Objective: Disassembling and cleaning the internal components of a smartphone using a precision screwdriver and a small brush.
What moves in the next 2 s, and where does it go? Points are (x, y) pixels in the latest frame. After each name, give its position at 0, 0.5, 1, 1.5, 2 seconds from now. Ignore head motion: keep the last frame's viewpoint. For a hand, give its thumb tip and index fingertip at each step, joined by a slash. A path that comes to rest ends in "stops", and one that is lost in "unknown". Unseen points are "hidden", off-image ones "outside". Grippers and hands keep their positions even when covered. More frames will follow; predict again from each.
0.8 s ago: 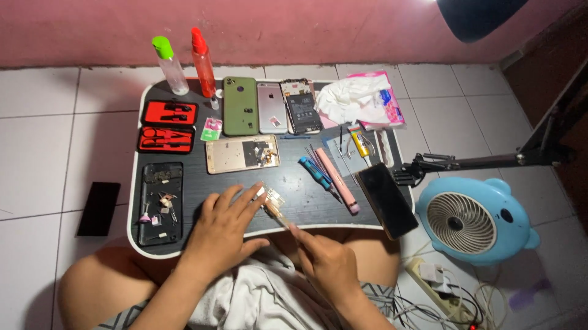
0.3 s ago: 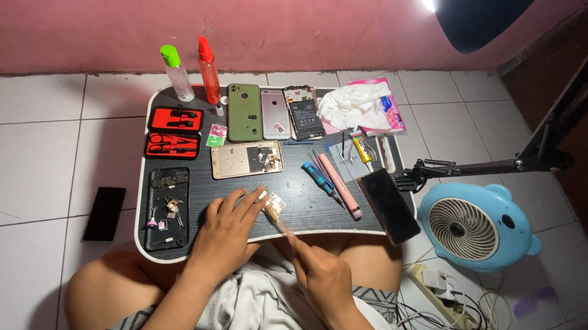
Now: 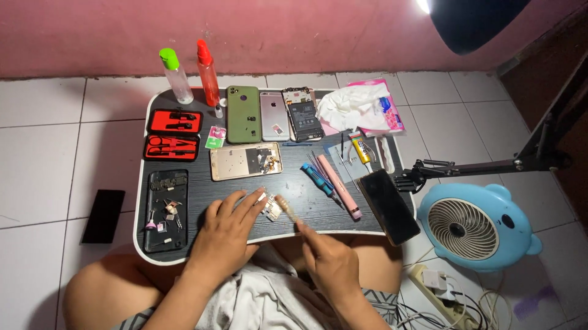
small cleaning brush: (291, 214) (298, 212) (288, 225) (288, 216) (280, 203)
right hand: (309, 243)/(301, 223) (316, 242)/(310, 220) (310, 250)/(299, 230) (311, 243)/(299, 223) (298, 225)/(290, 207)

